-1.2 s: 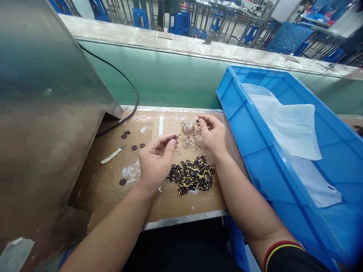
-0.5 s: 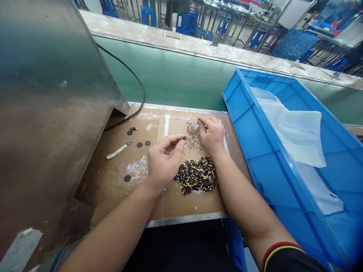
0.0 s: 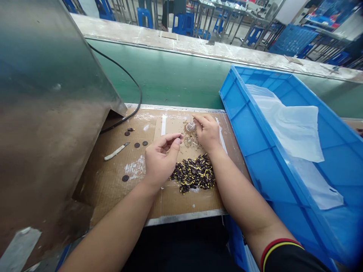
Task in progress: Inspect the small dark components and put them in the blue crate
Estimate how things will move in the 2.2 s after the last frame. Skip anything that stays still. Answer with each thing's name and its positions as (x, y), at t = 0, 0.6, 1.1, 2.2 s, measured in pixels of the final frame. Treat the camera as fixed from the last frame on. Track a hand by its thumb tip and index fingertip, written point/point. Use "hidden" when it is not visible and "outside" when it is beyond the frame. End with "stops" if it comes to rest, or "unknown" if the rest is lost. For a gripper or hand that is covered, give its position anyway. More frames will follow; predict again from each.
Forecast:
small dark round disc: (181, 137) (176, 135) (178, 134) (173, 133)
small black and yellow component: (194, 118) (202, 122) (185, 136) (178, 137)
left hand: (180, 140)/(181, 135) (177, 136)/(177, 133) (179, 137)/(178, 132) (173, 135)/(171, 134)
right hand: (196, 120)/(191, 116) (204, 122)/(201, 120) (189, 133)/(187, 133) (182, 141)/(179, 135)

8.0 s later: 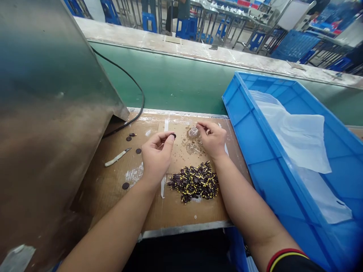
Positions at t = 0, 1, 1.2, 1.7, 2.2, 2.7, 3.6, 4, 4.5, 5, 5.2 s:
small dark round disc: (174, 135) (179, 136) (182, 137) (185, 149) (184, 153) (186, 142) (186, 141) (183, 138) stops
small black and yellow component: (197, 125) (195, 140) (192, 142) (203, 134) (202, 132) (193, 141) (192, 143) (193, 142) (195, 140) stops
left hand: (173, 136)/(173, 133) (179, 139)/(179, 133) (182, 142)/(181, 135) (179, 142)/(180, 138) (182, 153)/(183, 153) (184, 145)/(184, 140) (184, 144)/(184, 138) (183, 143)/(186, 140) (184, 142)/(181, 139) stops
right hand: (199, 126)/(197, 123) (198, 135)/(197, 132) (196, 139)/(194, 137) (204, 131)/(204, 131) (205, 131)/(204, 131) (197, 137)/(196, 137) (195, 140)/(194, 139) (196, 139)/(196, 138) (200, 138)/(198, 137) (196, 140)/(193, 137) (198, 139)/(195, 139)

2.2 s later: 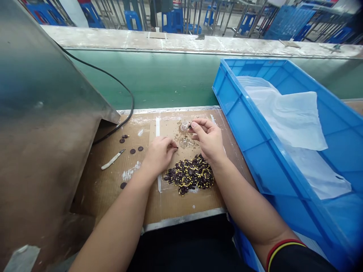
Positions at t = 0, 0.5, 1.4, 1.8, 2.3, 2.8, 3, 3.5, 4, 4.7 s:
small dark round disc: (176, 147) (174, 136) (174, 135) (170, 133) (170, 133) (168, 133) (169, 132) (171, 133) (170, 132) (164, 132)
small black and yellow component: (190, 125) (181, 134) (179, 136) (181, 135) (181, 133) (180, 134) (181, 132) (181, 132) (178, 133) (172, 136)
left hand: (175, 148)/(176, 148) (174, 140)/(174, 135) (173, 139)/(172, 132) (173, 138)/(175, 135) (171, 136)/(169, 134) (168, 135)/(167, 133) (170, 135)/(168, 132) (172, 136)/(170, 134) (171, 134)/(169, 134) (163, 132)/(163, 133)
right hand: (192, 123)/(192, 123) (183, 130)/(184, 130) (181, 132)/(182, 132) (182, 131)/(184, 131) (184, 130)/(185, 130) (181, 132)/(179, 130) (184, 131)/(182, 132) (183, 130)/(182, 131) (182, 132)/(181, 132) (176, 138)/(177, 138)

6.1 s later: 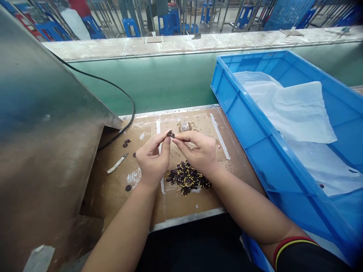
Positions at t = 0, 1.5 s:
small dark round disc: (169, 134) (205, 190)
small black and yellow component: (172, 135) (208, 193)
left hand: (171, 142)/(170, 133) (196, 192)/(209, 195)
right hand: (175, 142)/(174, 141) (211, 203)/(211, 210)

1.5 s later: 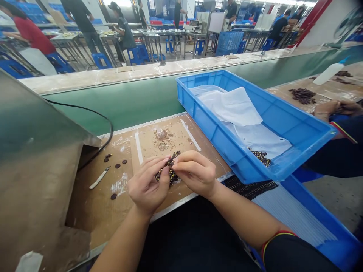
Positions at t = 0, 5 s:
right hand: (175, 170)/(172, 171) (202, 174)/(193, 169)

